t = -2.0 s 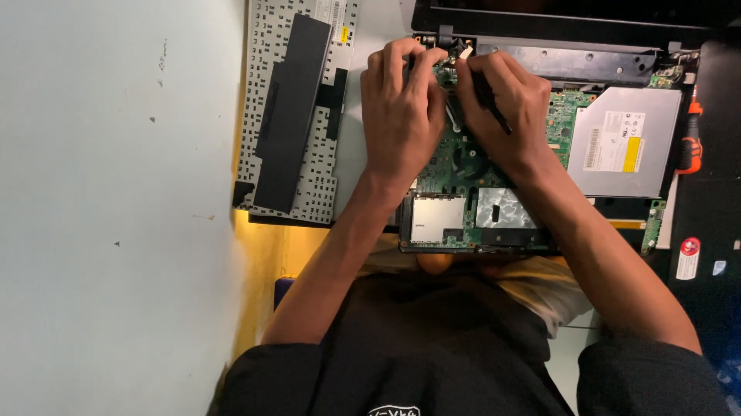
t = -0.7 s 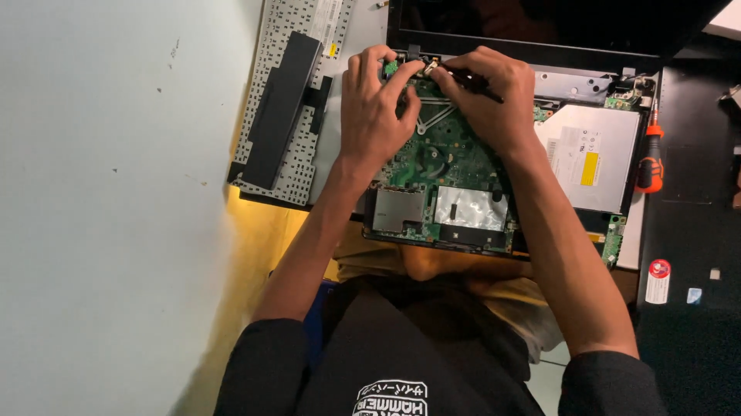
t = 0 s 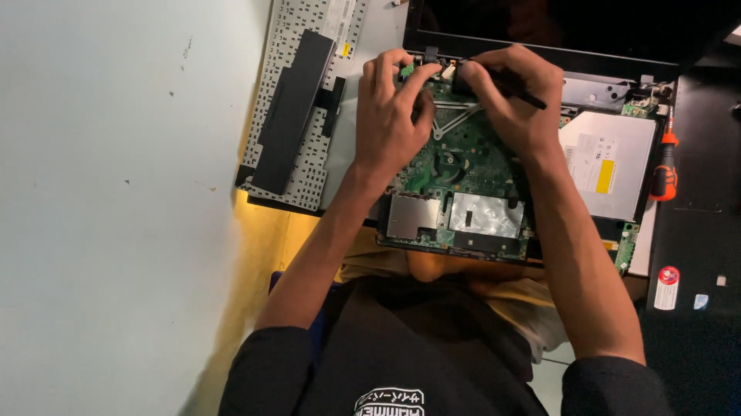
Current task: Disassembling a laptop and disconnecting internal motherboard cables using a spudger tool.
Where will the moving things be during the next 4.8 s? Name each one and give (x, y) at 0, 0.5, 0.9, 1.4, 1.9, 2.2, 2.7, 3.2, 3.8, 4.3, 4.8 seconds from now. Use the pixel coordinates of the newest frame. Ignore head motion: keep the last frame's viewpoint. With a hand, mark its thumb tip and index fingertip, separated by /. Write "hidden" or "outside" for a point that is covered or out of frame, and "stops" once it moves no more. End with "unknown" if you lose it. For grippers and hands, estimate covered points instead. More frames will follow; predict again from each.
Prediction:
black curved tweezers: (513, 89) (491, 95) (502, 81) (498, 80) (481, 96) (482, 98) (481, 102) hidden hidden hidden hidden
right hand: (464, 64)/(468, 68) (450, 78)/(462, 63) (469, 83)/(473, 69) (487, 80)/(487, 61) (457, 83)/(461, 70) (458, 82)/(463, 65) (459, 79)/(460, 66) (454, 75)/(457, 72) (456, 73)/(458, 75) (457, 77)/(458, 68) (451, 80)/(454, 80)

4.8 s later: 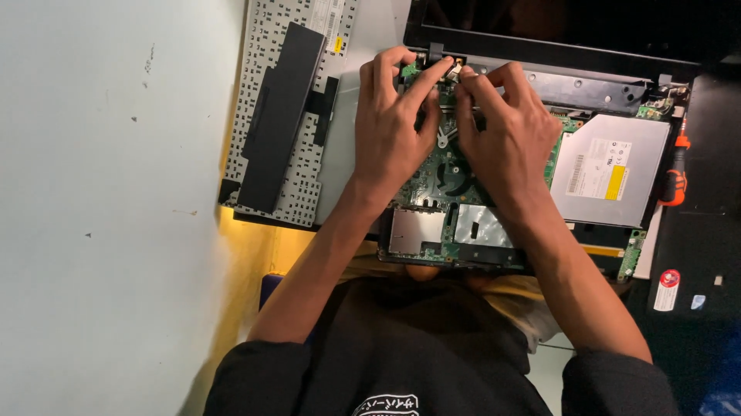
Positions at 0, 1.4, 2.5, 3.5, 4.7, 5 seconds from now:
black curved tweezers: hidden (487, 106) (497, 101) (501, 84) (502, 81) (498, 78)
right hand: (460, 82)/(463, 82) (459, 90)/(470, 85) (467, 84)/(481, 74) (472, 73)/(486, 67) stops

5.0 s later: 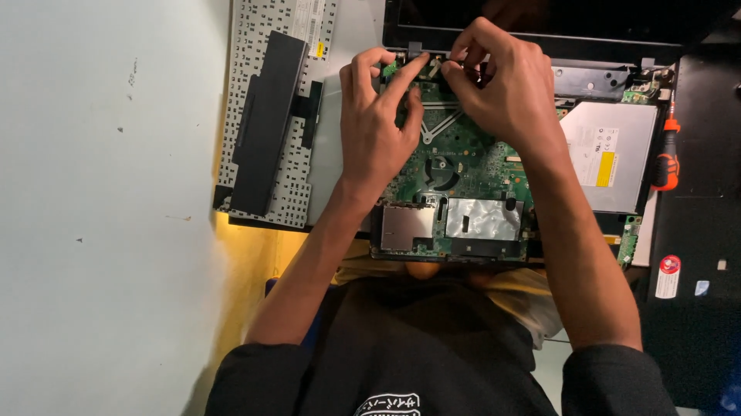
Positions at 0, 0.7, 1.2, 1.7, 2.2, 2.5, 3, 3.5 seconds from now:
black curved tweezers: (477, 73) (511, 46) (526, 63) (516, 56) (508, 59) stops
left hand: (411, 87)/(423, 55) (419, 90)/(434, 43) (422, 74)/(425, 46) (426, 68)/(411, 57) (411, 43)/(404, 48) (429, 40)/(424, 39) (430, 65)/(423, 65) (430, 43)/(421, 50)
right hand: (449, 67)/(459, 62) (488, 36)/(495, 45) (495, 49)/(499, 56) (491, 50)/(497, 59) (480, 54)/(489, 62) stops

